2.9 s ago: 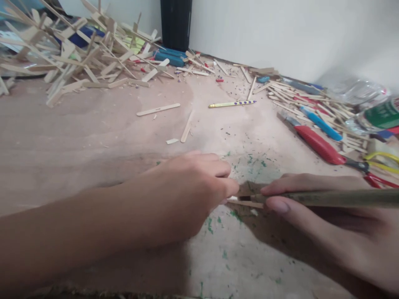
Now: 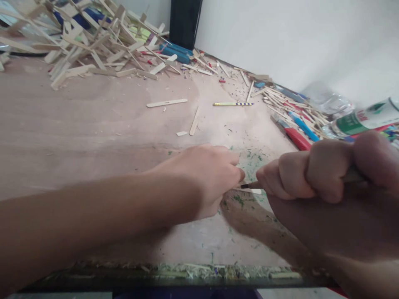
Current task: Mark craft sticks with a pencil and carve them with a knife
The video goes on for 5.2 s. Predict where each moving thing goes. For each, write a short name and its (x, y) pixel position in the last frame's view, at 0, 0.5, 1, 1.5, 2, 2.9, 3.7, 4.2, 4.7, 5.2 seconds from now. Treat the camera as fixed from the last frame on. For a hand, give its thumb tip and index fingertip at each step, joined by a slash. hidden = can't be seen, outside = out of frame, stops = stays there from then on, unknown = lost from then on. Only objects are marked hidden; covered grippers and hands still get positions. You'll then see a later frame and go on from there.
craft knife with a slim handle: (254, 185) (249, 192) (253, 189) (257, 186) (253, 188) (261, 181) (252, 187) (259, 192) (264, 192) (269, 192)
left hand: (221, 188)/(219, 191) (217, 187)/(216, 193) (219, 185)/(217, 192) (217, 190)/(219, 195) (222, 187)/(220, 192) (223, 185)/(220, 192) (218, 184)/(220, 194) (219, 185)/(218, 194) (224, 191)/(216, 200) (222, 188)/(217, 204)

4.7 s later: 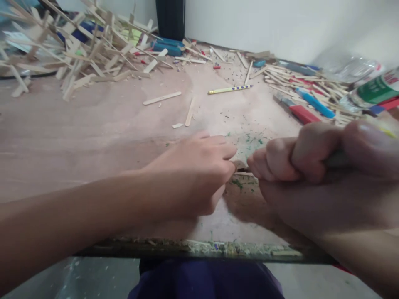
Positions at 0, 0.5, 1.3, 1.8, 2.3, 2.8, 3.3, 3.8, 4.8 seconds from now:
craft knife with a slim handle: (245, 166) (250, 167) (246, 166) (246, 167) (247, 168) (258, 167) (256, 163) (250, 165) (259, 165)

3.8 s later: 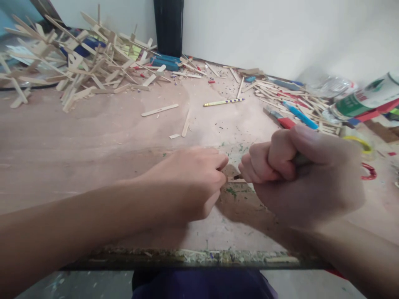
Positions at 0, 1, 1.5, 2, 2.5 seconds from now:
left hand: (217, 182)/(208, 192) (212, 185)/(208, 194) (217, 180)/(215, 187) (215, 182)/(221, 187) (206, 185)/(212, 192)
right hand: (267, 121)/(303, 180) (268, 121)/(279, 171) (266, 161)/(293, 172) (268, 165)/(270, 177) (257, 174)/(255, 189)

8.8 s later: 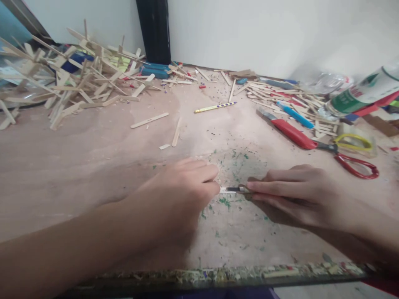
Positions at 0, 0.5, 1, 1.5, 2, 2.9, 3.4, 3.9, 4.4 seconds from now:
craft knife with a slim handle: (246, 190) (256, 187) (248, 186) (253, 191) (259, 190) (247, 193) (243, 193) (238, 193) (234, 193)
left hand: (199, 191)/(205, 204) (196, 190)/(203, 205) (206, 188)/(208, 200) (215, 198)/(214, 206) (228, 209)/(221, 202) (206, 192)/(215, 200) (198, 198)/(209, 203) (209, 198)/(205, 203) (204, 199)/(211, 202)
right hand: (261, 195)/(246, 190) (263, 192)/(251, 187) (260, 194)/(246, 187) (263, 195)/(247, 193) (266, 195)/(251, 191) (267, 205)/(251, 200) unknown

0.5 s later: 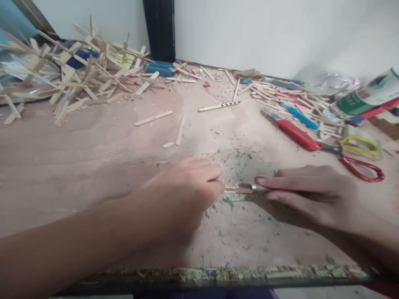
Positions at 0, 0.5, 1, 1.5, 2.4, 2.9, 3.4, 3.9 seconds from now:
craft knife with a slim handle: (261, 188) (252, 187) (258, 192) (263, 191) (252, 193) (247, 193) (243, 194) (239, 193)
left hand: (199, 189)/(206, 204) (210, 187)/(211, 200) (220, 197)/(217, 206) (232, 209)/(225, 202) (210, 192)/(219, 199) (201, 197)/(213, 202) (213, 198)/(208, 203) (208, 198)/(214, 201)
right hand: (267, 193)/(256, 187) (264, 195)/(250, 187) (268, 196)/(251, 194) (271, 195)/(255, 192) (272, 206)/(255, 200) unknown

